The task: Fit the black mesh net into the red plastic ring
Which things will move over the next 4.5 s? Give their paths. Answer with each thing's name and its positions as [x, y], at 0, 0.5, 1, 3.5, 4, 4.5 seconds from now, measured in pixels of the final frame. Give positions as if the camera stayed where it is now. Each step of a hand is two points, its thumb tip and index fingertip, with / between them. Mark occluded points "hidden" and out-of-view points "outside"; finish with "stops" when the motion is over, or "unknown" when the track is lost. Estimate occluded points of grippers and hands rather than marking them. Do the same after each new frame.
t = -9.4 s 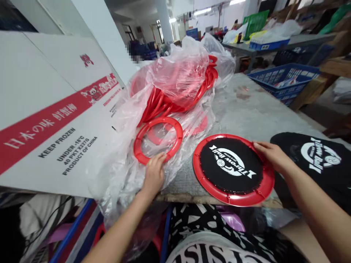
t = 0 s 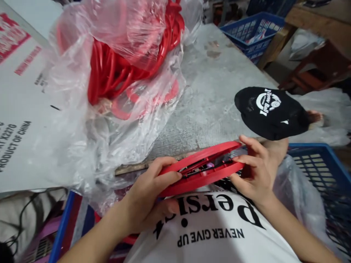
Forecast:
red ring with black mesh net: [202, 178] [206, 196] [199, 188] stops
empty red plastic ring: [200, 161] [205, 176] [200, 180] [199, 189] stops
left hand: [175, 207]/[185, 176] [173, 199]/[189, 172] [171, 209]/[187, 181] [184, 227]/[192, 192] [185, 226]/[195, 191] [190, 222]/[198, 189]
right hand: [230, 165]/[236, 161] [235, 180]/[241, 180] unknown

